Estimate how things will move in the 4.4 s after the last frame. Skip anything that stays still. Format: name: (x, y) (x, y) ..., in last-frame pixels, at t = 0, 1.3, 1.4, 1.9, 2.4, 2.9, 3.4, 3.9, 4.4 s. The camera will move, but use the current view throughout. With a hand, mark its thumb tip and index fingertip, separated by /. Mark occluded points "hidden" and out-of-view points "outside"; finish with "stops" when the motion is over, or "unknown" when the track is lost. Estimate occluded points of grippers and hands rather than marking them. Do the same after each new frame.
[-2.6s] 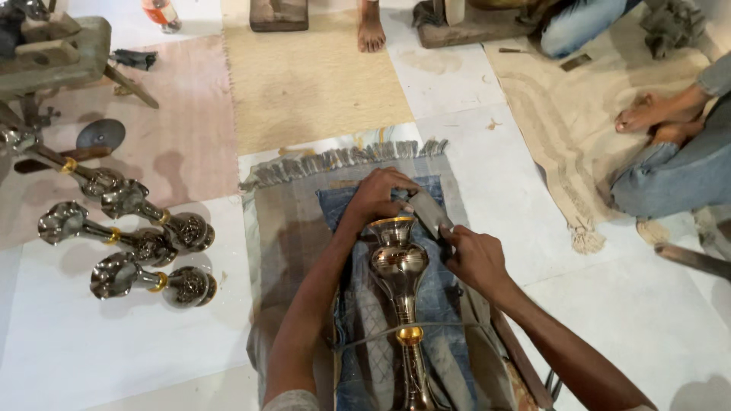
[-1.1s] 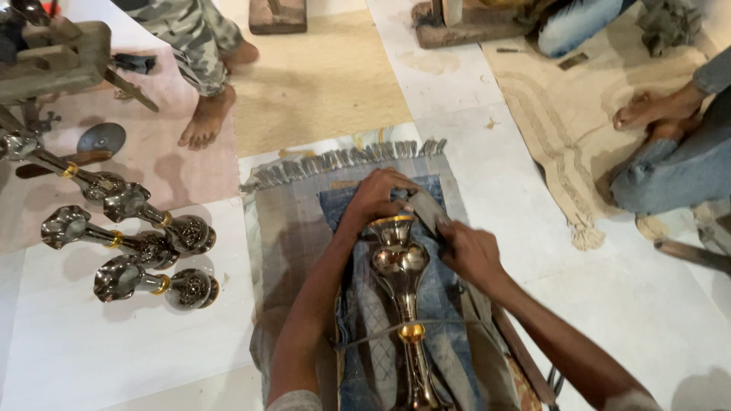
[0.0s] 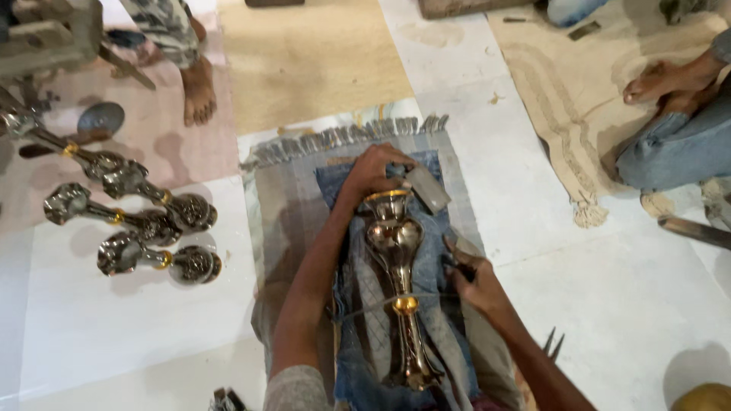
small dark metal engraving chisel: (461, 268) (475, 349) (475, 353) (477, 355) (477, 358) (457, 215) (449, 212) (448, 212) (437, 200)
left hand: (410, 186)/(420, 160) (477, 351)/(467, 325) (477, 353)/(471, 334) (474, 354)/(469, 340) (463, 341)/(459, 334) (425, 292)/(426, 291) stops
right hand: (456, 270)/(449, 245) (477, 345)/(454, 335) (476, 353)/(455, 343) (476, 356)/(454, 343) (468, 353)/(454, 339) (461, 218)/(452, 197) (457, 218)/(443, 189) (454, 216)/(438, 189) (450, 215)/(437, 191)

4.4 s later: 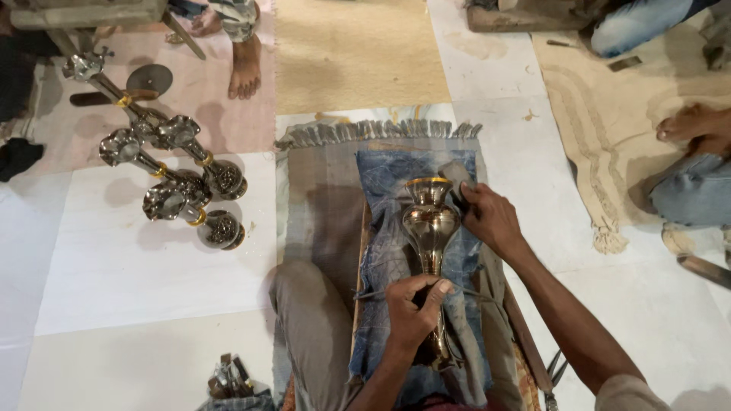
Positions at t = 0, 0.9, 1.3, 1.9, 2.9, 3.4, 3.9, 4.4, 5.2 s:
small dark metal engraving chisel: (464, 202) (460, 212) (459, 211) (461, 209) (466, 216) (456, 202) (472, 223) (501, 233) (473, 345)
left hand: (448, 281)/(449, 285) (443, 268)/(396, 224) (438, 273)/(396, 228) (440, 271)/(398, 226) (441, 271)/(398, 224) (442, 271)/(400, 225) (442, 270)/(400, 225) (417, 258)/(401, 237) (458, 336)/(458, 334)
right hand: (475, 218)/(466, 193) (473, 223)/(460, 194) (471, 220)/(461, 203) (470, 220)/(465, 202) (471, 217)/(462, 198) (467, 218)/(461, 197) (475, 224)/(471, 209) (481, 226)/(478, 223) (450, 336)/(437, 333)

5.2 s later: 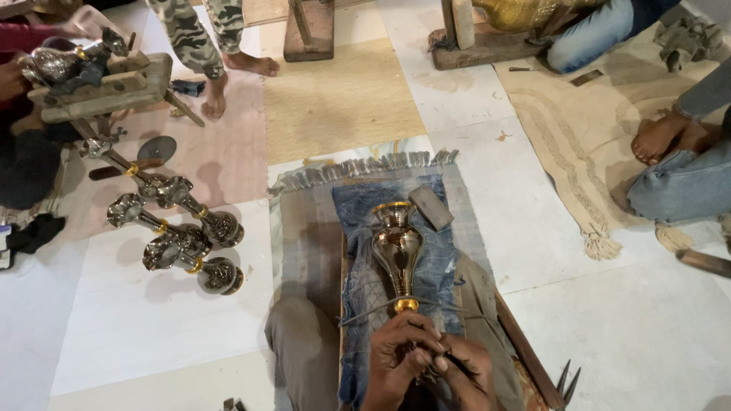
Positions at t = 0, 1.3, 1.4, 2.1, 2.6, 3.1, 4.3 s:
small dark metal engraving chisel: (457, 361) (475, 357) (474, 340) (450, 232) (449, 231) (440, 223) (445, 228)
left hand: (434, 350)/(438, 349) (457, 332)/(456, 318) (448, 325)/(447, 310) (423, 304)/(422, 296) stops
right hand: (438, 355)/(427, 354) (463, 360)/(461, 334) (463, 334)/(460, 314) (461, 237)/(446, 214) (453, 235)/(439, 208) stops

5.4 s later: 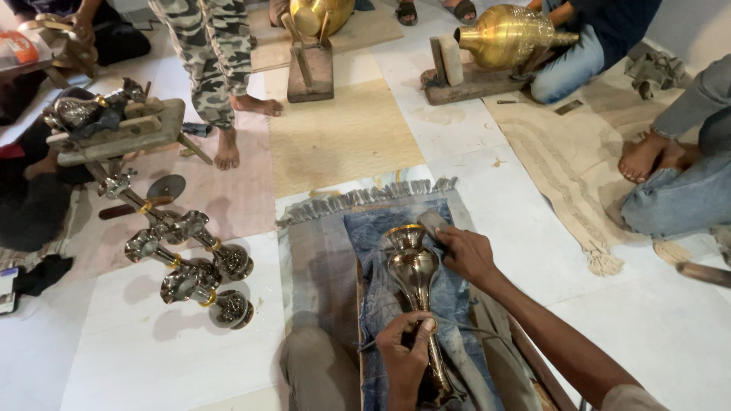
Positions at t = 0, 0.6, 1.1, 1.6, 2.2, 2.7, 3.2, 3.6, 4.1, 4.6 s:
small dark metal engraving chisel: (441, 245) (460, 263) (450, 250) (442, 241) (451, 254) (447, 250) (440, 242) (439, 242) (444, 248) (453, 257)
right hand: (449, 255)/(437, 231) (465, 268)/(452, 240) (455, 258)/(444, 230) (450, 249)/(438, 226) (453, 251)/(445, 236) (452, 254)/(442, 232) (448, 252)/(439, 230) (450, 254)/(440, 231) (446, 252)/(439, 233) (458, 264)/(446, 239)

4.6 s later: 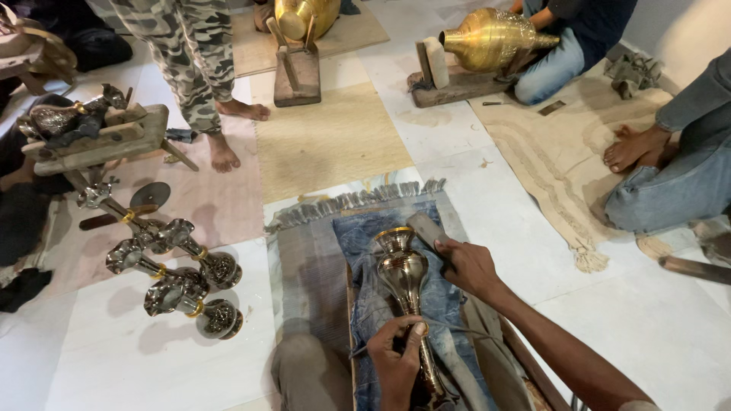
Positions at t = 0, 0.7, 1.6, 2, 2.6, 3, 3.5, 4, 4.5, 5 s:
small dark metal engraving chisel: (443, 258) (436, 250) (441, 236) (450, 285) (482, 326) (478, 362) (493, 377) (489, 375) (480, 392) outside
left hand: (421, 323)/(420, 319) (421, 324)/(420, 320) (425, 322)/(423, 315) (425, 321)/(424, 315) (421, 325)/(421, 320) (475, 355)/(467, 335) (489, 371)/(484, 356) (485, 369)/(479, 355) (442, 394)/(444, 387) outside/(454, 406)
right hand: (449, 265)/(437, 240) (444, 257)/(433, 234) (432, 230)/(433, 223) (453, 292)/(442, 268) (477, 320)/(466, 322) (478, 360)/(452, 351) (484, 387)/(478, 379) (485, 383)/(471, 376) (484, 400)/(488, 383) outside

